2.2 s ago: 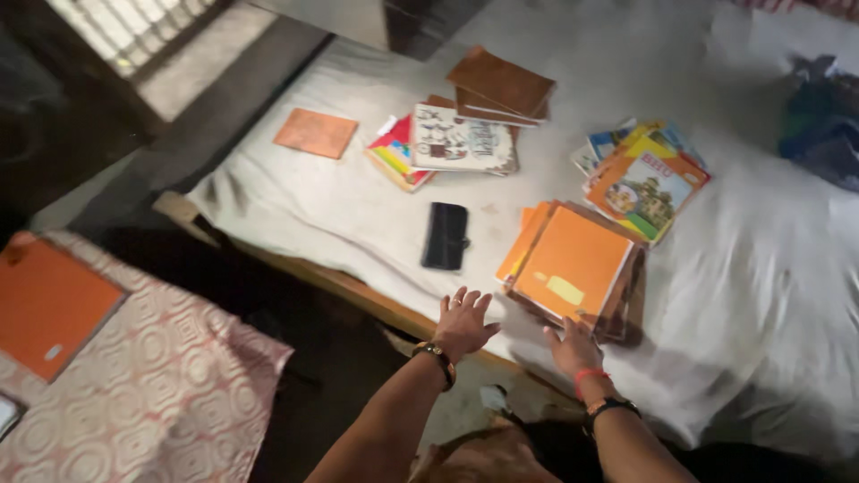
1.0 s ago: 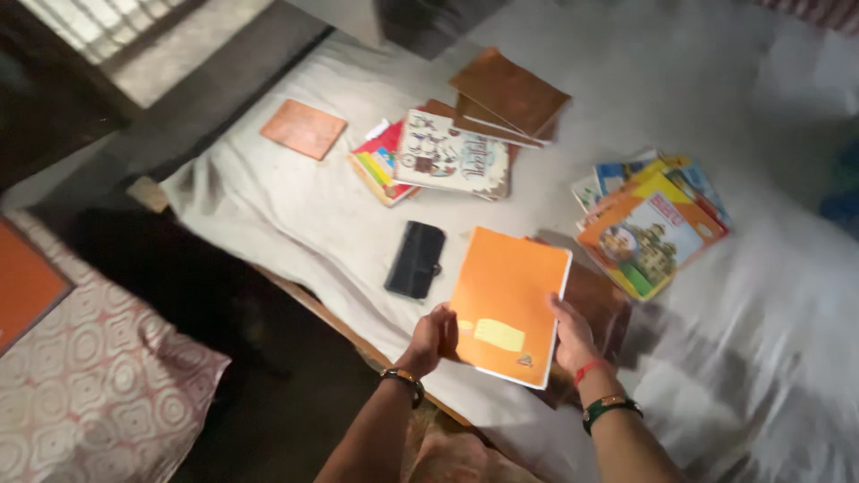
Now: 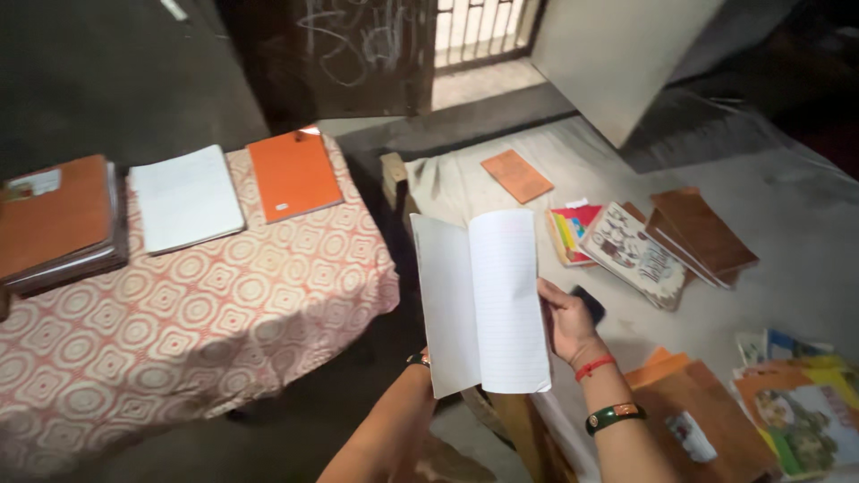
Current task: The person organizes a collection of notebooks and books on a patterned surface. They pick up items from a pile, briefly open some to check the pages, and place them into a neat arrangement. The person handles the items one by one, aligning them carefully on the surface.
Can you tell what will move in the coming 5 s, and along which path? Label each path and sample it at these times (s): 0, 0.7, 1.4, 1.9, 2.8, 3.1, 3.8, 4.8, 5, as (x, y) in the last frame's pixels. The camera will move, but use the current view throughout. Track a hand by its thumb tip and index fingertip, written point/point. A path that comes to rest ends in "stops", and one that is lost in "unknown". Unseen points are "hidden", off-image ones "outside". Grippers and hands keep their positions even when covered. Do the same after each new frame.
light orange notebook with yellow label: (481, 303) (397, 300) (266, 295) (183, 248) (183, 213) (171, 205) (171, 205) (173, 216) (173, 216)
left hand: (463, 288)/(485, 291) (379, 288)/(401, 289) (237, 319)/(231, 317) (154, 273)/(145, 266) (186, 258)/(189, 250) (206, 255)/(196, 218) (200, 267)/(200, 225) (223, 315)/(218, 284) (245, 347)/(238, 310)
right hand: (543, 284)/(522, 277) (464, 266)/(443, 266) (316, 288)/(316, 271) (243, 248)/(249, 231) (246, 239)/(253, 235) (231, 260)/(216, 218) (226, 259)/(216, 224) (297, 279)/(314, 253) (310, 309)/(328, 280)

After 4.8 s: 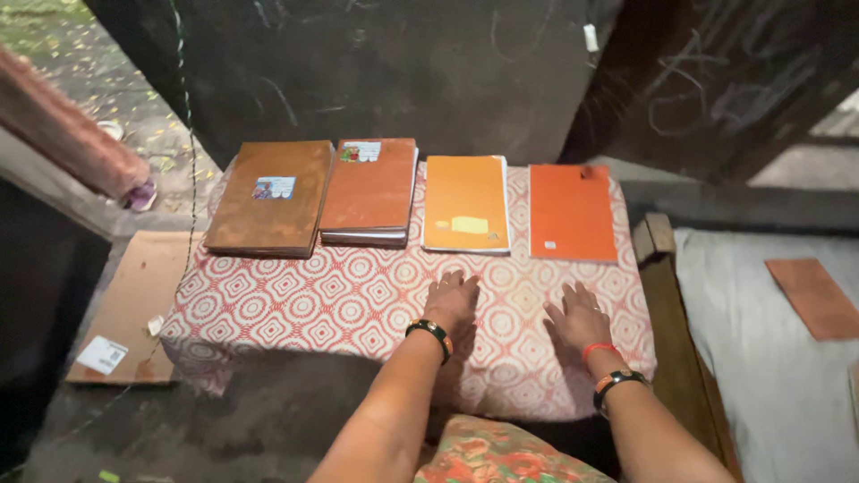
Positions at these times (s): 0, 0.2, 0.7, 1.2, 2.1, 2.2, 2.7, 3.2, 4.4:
left hand: (473, 312)/(476, 279) (483, 352)/(485, 312) (534, 378)/(539, 341) (660, 468)/(682, 427) outside outside outside outside outside
right hand: (546, 306)/(566, 284) (553, 346)/(575, 321) (604, 397)/(632, 375) outside outside outside outside outside outside

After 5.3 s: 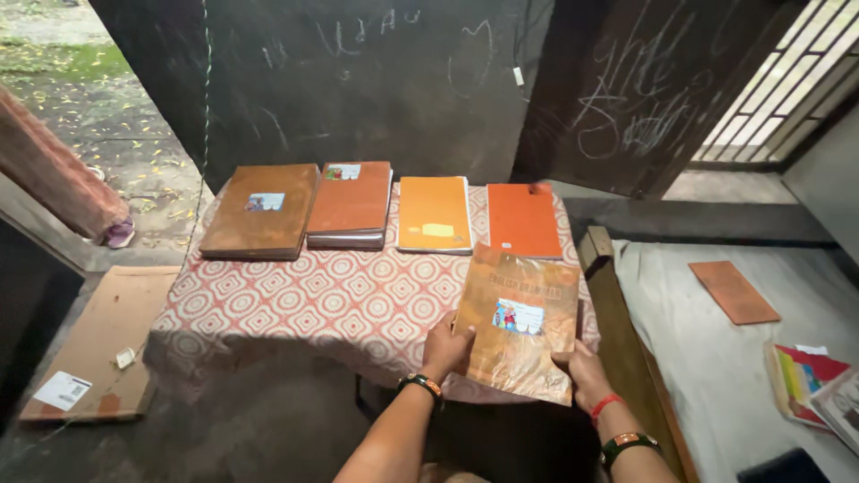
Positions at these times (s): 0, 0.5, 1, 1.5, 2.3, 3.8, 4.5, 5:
brown-covered English grammar book: (518, 322) (502, 288) (501, 290) (505, 299) (497, 294) (498, 280) (511, 266) (527, 230)
dark orange notebook: (523, 219) (523, 219) (523, 219) (527, 217) (502, 152) (344, 269) (358, 272) (358, 272)
left hand: (471, 326)/(462, 310) (453, 302)/(448, 281) (520, 269)/(517, 249) (523, 285)/(514, 262) (485, 233)/(488, 241) (376, 309)/(381, 328) (479, 262)/(475, 266) (510, 265)/(502, 233)
right hand: (553, 354)/(551, 338) (537, 318)/(533, 305) (550, 261)/(555, 256) (537, 248)/(544, 256) (523, 184)/(531, 178) (377, 268)/(368, 258) (541, 280)/(553, 280) (553, 262)/(559, 251)

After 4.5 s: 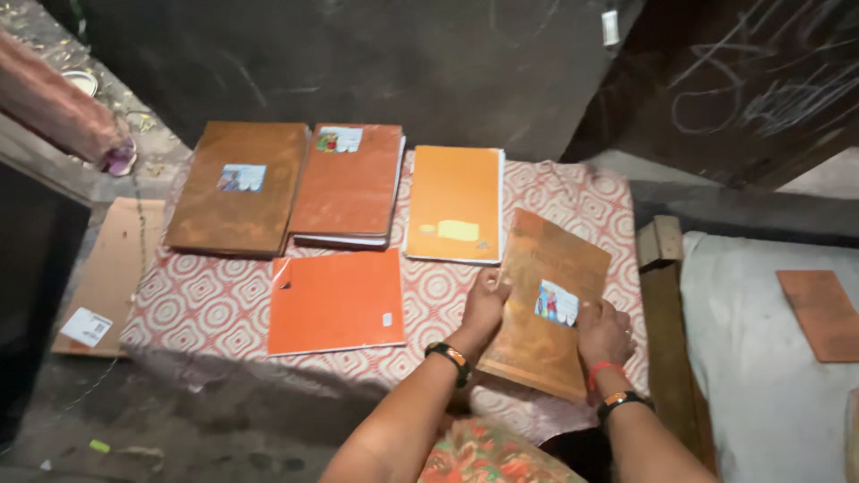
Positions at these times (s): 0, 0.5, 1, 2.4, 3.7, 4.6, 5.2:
brown-covered English grammar book: (550, 303) (579, 247) (582, 238) (591, 228) (586, 242) stops
left hand: (508, 282)/(502, 283) (547, 284)/(542, 241) (544, 294)/(554, 263) (543, 288)/(552, 260) (591, 402)/(598, 393) outside outside
right hand: (585, 307)/(600, 303) (603, 278)/(613, 260) (591, 282)/(604, 256) (589, 299)/(592, 260) outside outside outside

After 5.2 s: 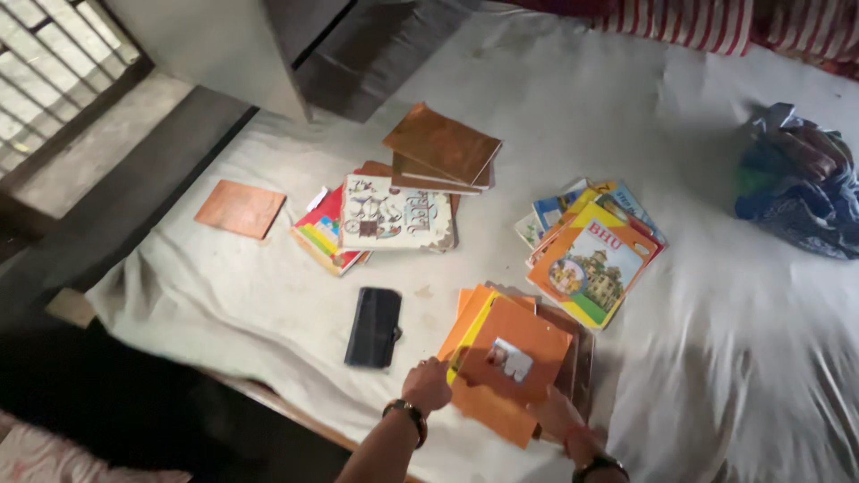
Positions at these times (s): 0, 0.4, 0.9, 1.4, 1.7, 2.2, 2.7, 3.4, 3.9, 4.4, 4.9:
brown-covered Hindi book: hidden (557, 343) (557, 343) (552, 348) (533, 337) (528, 311) (504, 367) (322, 411) outside outside outside
orange-brown notebook with picture sticker: (510, 366) (493, 350) (428, 320) (414, 310) (414, 310) (414, 310) (414, 310) (414, 310) (414, 310) hidden hidden
light orange notebook with pale label: hidden hidden (517, 362) (509, 345) (502, 346) (489, 399) (489, 399) hidden hidden hidden hidden
left hand: (445, 383)/(445, 368) (455, 366)/(444, 340) (426, 343)/(420, 316) (465, 350)/(474, 334) (466, 348)/(467, 337) (488, 299)/(507, 307) (447, 303)/(484, 299) (303, 322)/(339, 301) (118, 435)/(167, 400) outside outside
right hand: (526, 404)/(535, 387) (504, 374)/(518, 365) (468, 361)/(476, 338) (546, 383)/(559, 382) (535, 367)/(542, 356) (582, 311)/(579, 298) (460, 320)/(459, 282) (299, 326)/(284, 291) (238, 357)/(255, 351) (120, 468)/(119, 439) outside/(46, 476)

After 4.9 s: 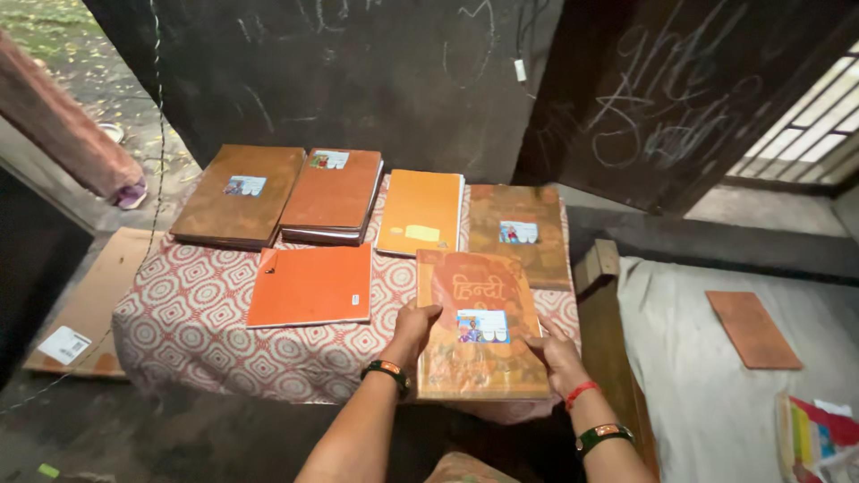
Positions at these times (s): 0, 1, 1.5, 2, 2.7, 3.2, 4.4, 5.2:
brown-covered Hindi book: (479, 325) (519, 246) (517, 245) (519, 242) (519, 241) (519, 236) stops
left hand: (437, 305)/(436, 296) (493, 301)/(498, 251) (484, 292)/(495, 252) (486, 289)/(496, 246) (485, 283)/(495, 246) (504, 280)/(478, 231) (500, 280)/(508, 251) (512, 275)/(517, 260)
right hand: (529, 339)/(535, 314) (552, 277)/(561, 257) (552, 276)/(561, 255) (554, 271)/(561, 250) (554, 269)/(560, 249) (551, 270)/(558, 259) (533, 288)/(540, 258) (533, 290)/(528, 254)

